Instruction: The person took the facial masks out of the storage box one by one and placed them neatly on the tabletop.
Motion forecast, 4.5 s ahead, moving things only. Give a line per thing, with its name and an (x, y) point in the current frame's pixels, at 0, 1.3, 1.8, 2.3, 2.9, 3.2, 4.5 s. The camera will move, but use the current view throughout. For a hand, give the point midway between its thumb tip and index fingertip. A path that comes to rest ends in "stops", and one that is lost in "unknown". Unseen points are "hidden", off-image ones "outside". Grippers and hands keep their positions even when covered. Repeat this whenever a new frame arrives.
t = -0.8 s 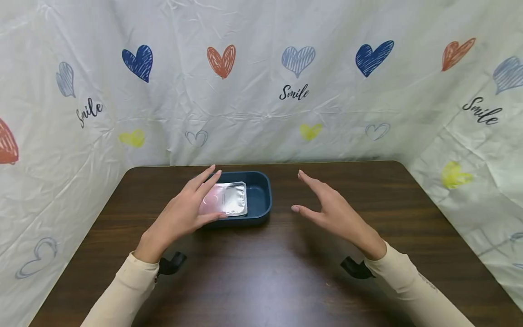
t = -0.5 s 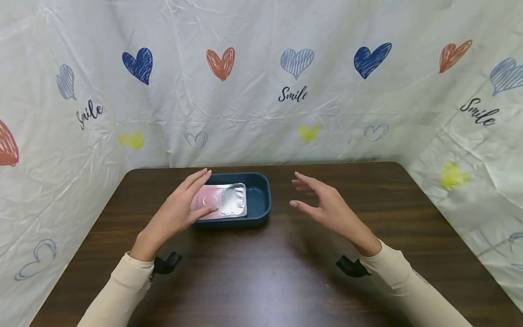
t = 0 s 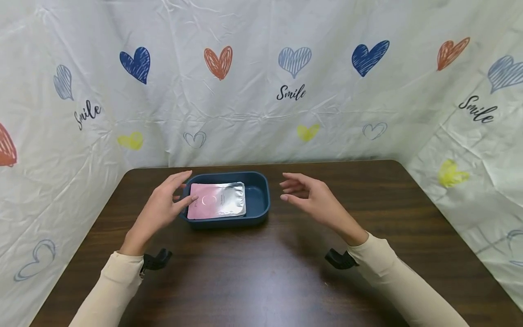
left hand: (200, 185) (190, 197) stops
right hand: (289, 187) (265, 183) (260, 182) (249, 184) (240, 185) (242, 185) (239, 188)

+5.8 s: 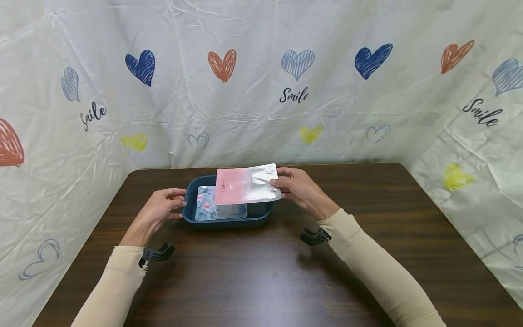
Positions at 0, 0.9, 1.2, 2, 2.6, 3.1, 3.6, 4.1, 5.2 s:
pink and silver facial mask packet: (248, 184) (279, 182) (292, 182) (306, 189) (300, 196) (301, 201) stops
right hand: (276, 177) (309, 177) (322, 177) (335, 182) (330, 187) (336, 189) (329, 186) (315, 180) (287, 175)

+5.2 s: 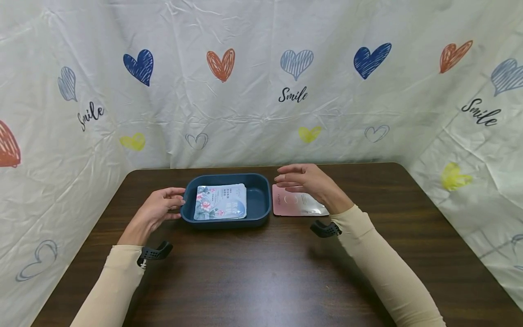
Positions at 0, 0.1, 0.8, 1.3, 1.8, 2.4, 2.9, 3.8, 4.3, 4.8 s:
blue floral facial mask packet: (221, 202) (221, 202) (221, 202) (221, 202) (221, 202) (220, 202) (217, 203) (215, 201) (218, 197) (228, 193)
right hand: (286, 175) (284, 174) (266, 176) (252, 179) (240, 183) (238, 185) (239, 187) (233, 194) (238, 190) (251, 186)

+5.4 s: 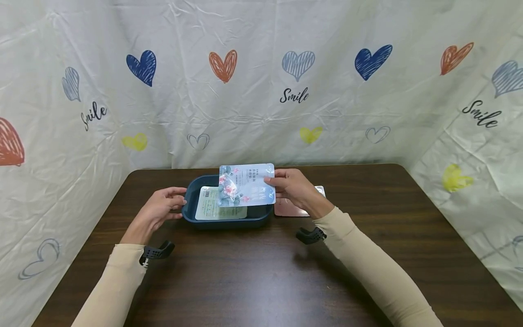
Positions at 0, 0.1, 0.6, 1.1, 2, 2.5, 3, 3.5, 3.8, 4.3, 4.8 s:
blue floral facial mask packet: (247, 185) (250, 185) (265, 183) (281, 185) (316, 184) (334, 186) (348, 189) (356, 198) (356, 199) stops
right hand: (271, 180) (274, 179) (291, 178) (307, 178) (343, 177) (361, 179) (377, 183) (382, 191) (382, 193) (386, 191) (362, 179)

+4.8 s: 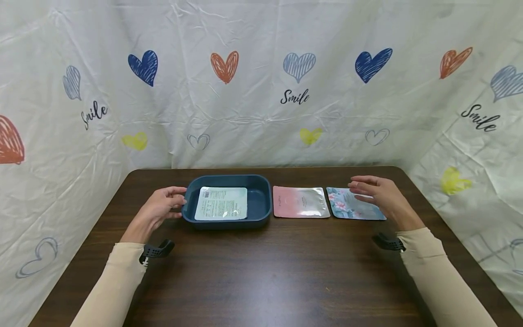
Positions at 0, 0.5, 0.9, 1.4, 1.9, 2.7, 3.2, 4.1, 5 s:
right hand: (361, 181) (326, 175) (303, 171) (282, 170) (266, 172) (251, 176) (242, 184) (239, 187) (242, 183)

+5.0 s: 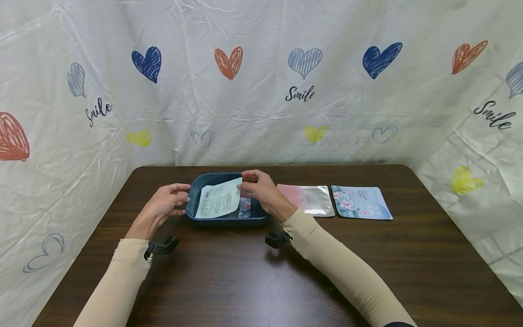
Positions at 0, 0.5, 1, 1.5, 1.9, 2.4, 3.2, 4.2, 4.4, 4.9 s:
pale green facial mask packet: (219, 200) (219, 199) (223, 196) (235, 191) (246, 190) (261, 188) (286, 194) (308, 220) (309, 229) (308, 237)
right hand: (246, 181) (238, 193) (242, 190) (256, 185) (269, 183) (285, 183) (311, 189) (334, 211) (334, 218) (333, 225)

